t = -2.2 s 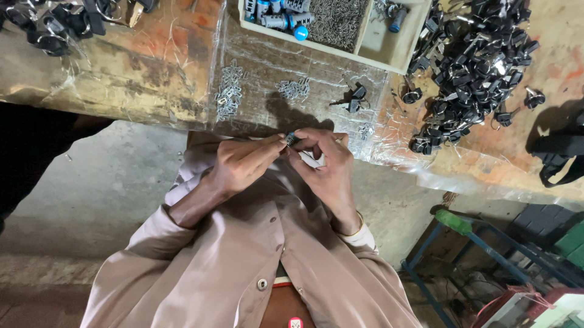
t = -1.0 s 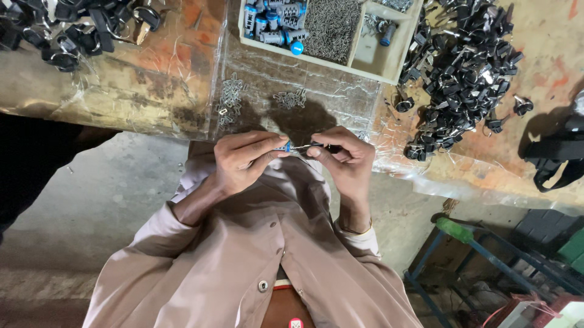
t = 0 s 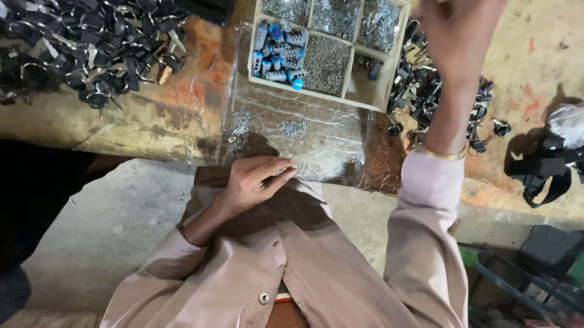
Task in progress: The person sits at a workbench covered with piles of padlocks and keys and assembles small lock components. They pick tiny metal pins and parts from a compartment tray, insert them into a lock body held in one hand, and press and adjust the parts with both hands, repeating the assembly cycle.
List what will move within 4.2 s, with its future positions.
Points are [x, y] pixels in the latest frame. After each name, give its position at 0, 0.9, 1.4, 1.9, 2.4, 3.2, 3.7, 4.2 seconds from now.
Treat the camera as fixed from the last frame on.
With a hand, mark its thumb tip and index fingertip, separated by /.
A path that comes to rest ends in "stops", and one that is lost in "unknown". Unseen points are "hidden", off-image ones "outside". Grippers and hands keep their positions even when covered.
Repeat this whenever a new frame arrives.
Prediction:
blue-capped lock cylinder: [375, 70] hidden hidden [373, 69] [321, 53] [320, 29] stops
black-headed keys on a ring: [394, 128] [403, 134] [388, 134] [358, 119] [355, 106] [350, 83] stops
left hand: [292, 170]/[289, 164] [363, 88]/[363, 77] [375, 51]/[396, 43] [373, 72]/[385, 66] [316, 60]/[320, 45] [314, 33]/[315, 13] stops
right hand: outside/[430, 1] [393, 131]/[402, 125] [385, 138]/[390, 145] [355, 128]/[364, 114] [335, 73]/[340, 65] [336, 32]/[338, 21] [329, 41]/[336, 32] [333, 26]/[335, 20]

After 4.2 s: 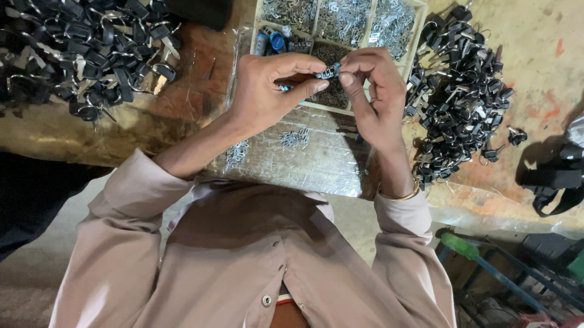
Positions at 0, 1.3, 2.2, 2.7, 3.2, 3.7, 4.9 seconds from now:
right hand: [343, 75]/[345, 70] [330, 79]/[333, 71] [336, 75]/[335, 63] [338, 80]/[342, 69] [334, 74]/[337, 67] [333, 80]/[337, 72] [333, 80]/[336, 72]

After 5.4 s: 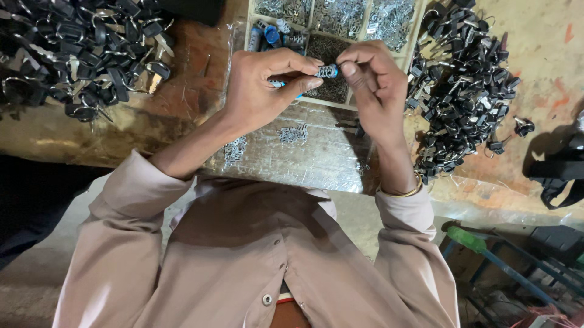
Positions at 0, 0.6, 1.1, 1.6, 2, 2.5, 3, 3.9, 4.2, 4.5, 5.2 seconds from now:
blue-capped lock cylinder: [327, 71] [325, 70] [320, 82] [249, 130] [247, 181] [275, 187] [264, 184] [256, 180] [260, 179] [260, 177] [273, 191]
black-headed keys on a ring: [357, 129] [357, 129] [357, 143] stops
left hand: [316, 78]/[313, 68] [315, 76]/[313, 66] [312, 87]/[307, 78] [241, 138]/[230, 127] [240, 190]/[238, 179] [269, 194]/[266, 184] [255, 192]/[256, 181] [251, 189]/[247, 179] [255, 188]/[251, 177] [256, 188]/[252, 177] [270, 199]/[267, 186]
right hand: [343, 66]/[343, 62] [360, 66]/[358, 36] [353, 152]/[357, 141] [250, 179]/[256, 147] [282, 208]/[277, 198] [289, 193]/[293, 187] [275, 192]/[270, 181] [276, 201]/[282, 172] [279, 200]/[288, 172] [276, 196]/[274, 188] [284, 191]/[279, 187]

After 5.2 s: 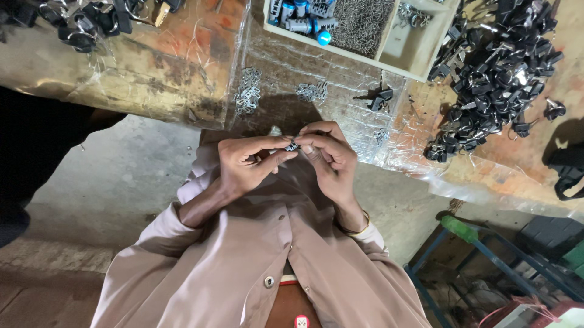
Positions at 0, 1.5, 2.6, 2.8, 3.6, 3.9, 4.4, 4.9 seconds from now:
blue-capped lock cylinder: [292, 146] [298, 138] [310, 147] [313, 147] [310, 145] stops
left hand: [287, 154]/[286, 140] [291, 148]/[291, 136] [301, 156]/[303, 144] stops
right hand: [304, 147]/[299, 141] [317, 157]/[316, 151] [364, 146]/[383, 134] [346, 163]/[378, 139] [342, 164]/[369, 145] [336, 174]/[341, 169] [319, 153]/[328, 144] [336, 162]/[357, 146]

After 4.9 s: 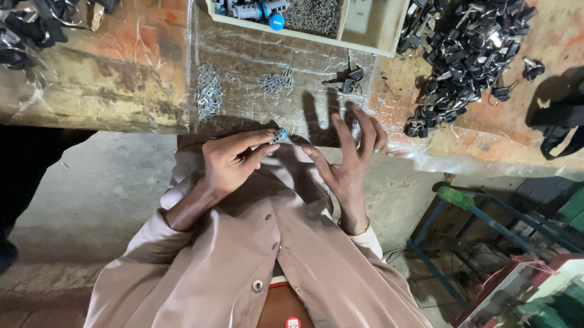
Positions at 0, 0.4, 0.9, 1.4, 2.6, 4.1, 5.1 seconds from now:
blue-capped lock cylinder: [278, 137] [270, 132] [274, 131] [274, 132] [264, 131] [272, 134] [272, 134]
left hand: [271, 147]/[269, 134] [265, 143]/[262, 131] [260, 143]/[262, 131] [260, 144]/[262, 131] [259, 142]/[254, 128] [266, 144]/[261, 131] [259, 145]/[262, 135]
right hand: [309, 150]/[327, 131] [300, 155]/[303, 149] [275, 143]/[287, 134] [277, 145]/[288, 130] [285, 152]/[295, 129] [334, 128]/[355, 112] [271, 146]/[279, 133]

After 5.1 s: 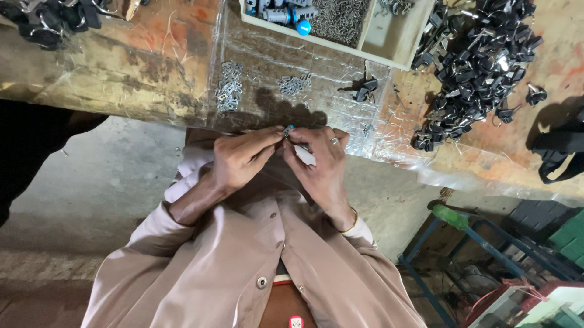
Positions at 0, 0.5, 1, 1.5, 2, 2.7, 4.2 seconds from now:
blue-capped lock cylinder: [287, 132] [293, 152] [291, 139] [309, 148] hidden hidden hidden
black-headed keys on a ring: [364, 89] [364, 89] [337, 139] hidden hidden hidden hidden
black-headed keys on a ring: hidden hidden hidden hidden hidden [471, 107] [349, 80]
left hand: [273, 142]/[277, 133] [285, 153]/[292, 144] [283, 137]/[291, 130] [296, 153]/[290, 140] [289, 149]/[285, 140] [306, 57]/[304, 36] outside
right hand: [285, 144]/[294, 131] [337, 109]/[351, 94] [332, 146]/[337, 133] [337, 147]/[328, 138] unknown

